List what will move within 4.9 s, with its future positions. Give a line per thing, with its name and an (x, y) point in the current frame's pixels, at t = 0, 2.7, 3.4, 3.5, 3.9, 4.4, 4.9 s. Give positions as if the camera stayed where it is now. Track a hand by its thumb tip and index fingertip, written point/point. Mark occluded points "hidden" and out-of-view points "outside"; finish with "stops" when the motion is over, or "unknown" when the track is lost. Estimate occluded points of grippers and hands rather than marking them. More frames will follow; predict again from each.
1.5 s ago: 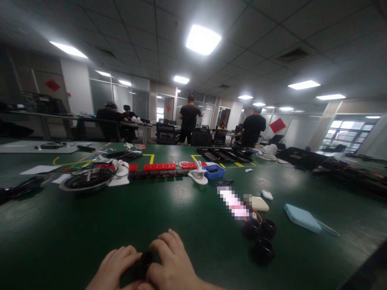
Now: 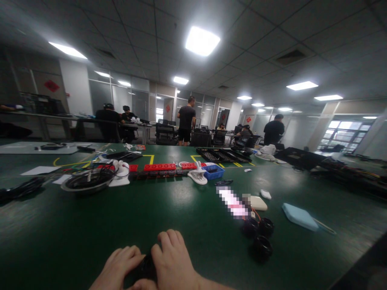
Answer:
black cylindrical component: (146, 267) (146, 271) (142, 280) (139, 283) (145, 267) (145, 263) (144, 264)
right hand: outside/(152, 257) outside/(143, 262) outside/(135, 273) outside/(135, 279) outside/(139, 287) (143, 277)/(150, 268) (142, 278)/(154, 259)

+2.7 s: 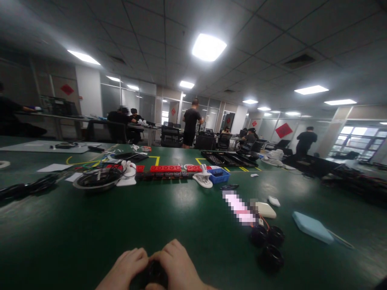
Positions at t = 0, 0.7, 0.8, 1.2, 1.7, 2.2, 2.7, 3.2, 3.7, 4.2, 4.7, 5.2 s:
black cylindrical component: (152, 273) (149, 282) (146, 285) (152, 269) (151, 265) (151, 265) (152, 273) (152, 275) stops
right hand: outside/(149, 264) outside/(142, 274) outside/(142, 280) outside/(146, 289) (150, 279)/(156, 271) (149, 280)/(160, 261) outside/(159, 263) outside/(155, 269) outside/(153, 269) outside/(153, 268) outside/(153, 267) outside/(153, 270)

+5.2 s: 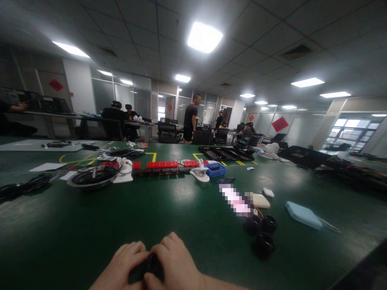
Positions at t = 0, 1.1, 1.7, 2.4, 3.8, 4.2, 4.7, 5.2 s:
black cylindrical component: (151, 267) (150, 260) (150, 255) (150, 262) (150, 268) (149, 269) (145, 274) (148, 259)
left hand: (149, 278)/(151, 272) (149, 271)/(151, 265) (152, 268)/(147, 265) (154, 276)/(149, 269) (149, 281)/(151, 273) (144, 280)/(149, 274) (150, 284)/(152, 273) (148, 270)/(147, 265)
right hand: (145, 281)/(151, 261) outside/(144, 280) (147, 274)/(155, 264) (133, 289)/(157, 254) (144, 288)/(151, 262) (144, 287)/(150, 261) outside/(139, 262) outside/(143, 276)

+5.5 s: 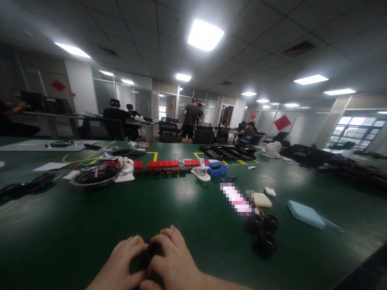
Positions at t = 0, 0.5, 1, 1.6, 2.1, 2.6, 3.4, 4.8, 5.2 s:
black cylindrical component: (150, 255) (150, 254) (151, 257) (153, 262) (153, 264) (153, 264) (153, 265) (150, 261) (150, 255)
left hand: (151, 266)/(149, 262) (154, 267)/(147, 262) (154, 271)/(149, 265) (154, 275)/(150, 269) (145, 279)/(151, 271) (151, 281)/(152, 271) (151, 279)/(151, 273) (150, 281)/(153, 272) (152, 268)/(150, 262)
right hand: outside/(148, 273) (148, 276)/(155, 263) (146, 270)/(159, 252) (138, 287)/(158, 257) (140, 283)/(153, 257) (142, 286)/(151, 259) (145, 284)/(152, 261) outside/(141, 273) outside/(148, 272)

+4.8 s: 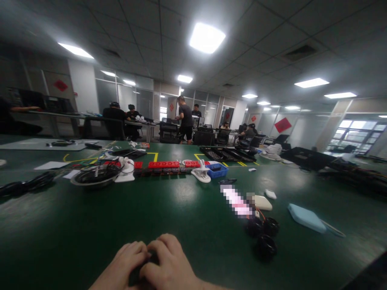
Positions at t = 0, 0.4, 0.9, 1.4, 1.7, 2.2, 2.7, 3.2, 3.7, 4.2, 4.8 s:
black cylindrical component: (149, 263) (149, 257) (148, 257) (151, 264) (152, 270) (152, 268) (151, 271) (145, 275) (146, 272) stops
left hand: (149, 283)/(152, 274) (151, 270)/(149, 264) (153, 270)/(147, 261) (154, 276)/(151, 269) (153, 283)/(152, 271) (147, 282)/(150, 277) (144, 282)/(150, 274) (149, 280)/(150, 277) (149, 281)/(150, 274) (148, 281)/(152, 271) (149, 279)/(152, 271)
right hand: outside/(140, 275) outside/(147, 274) (144, 279)/(156, 262) (141, 283)/(157, 253) outside/(156, 259) (142, 282)/(153, 262) (146, 283)/(148, 265) (150, 287)/(141, 274) (152, 284)/(141, 263) (152, 285)/(144, 260) (147, 282)/(142, 259)

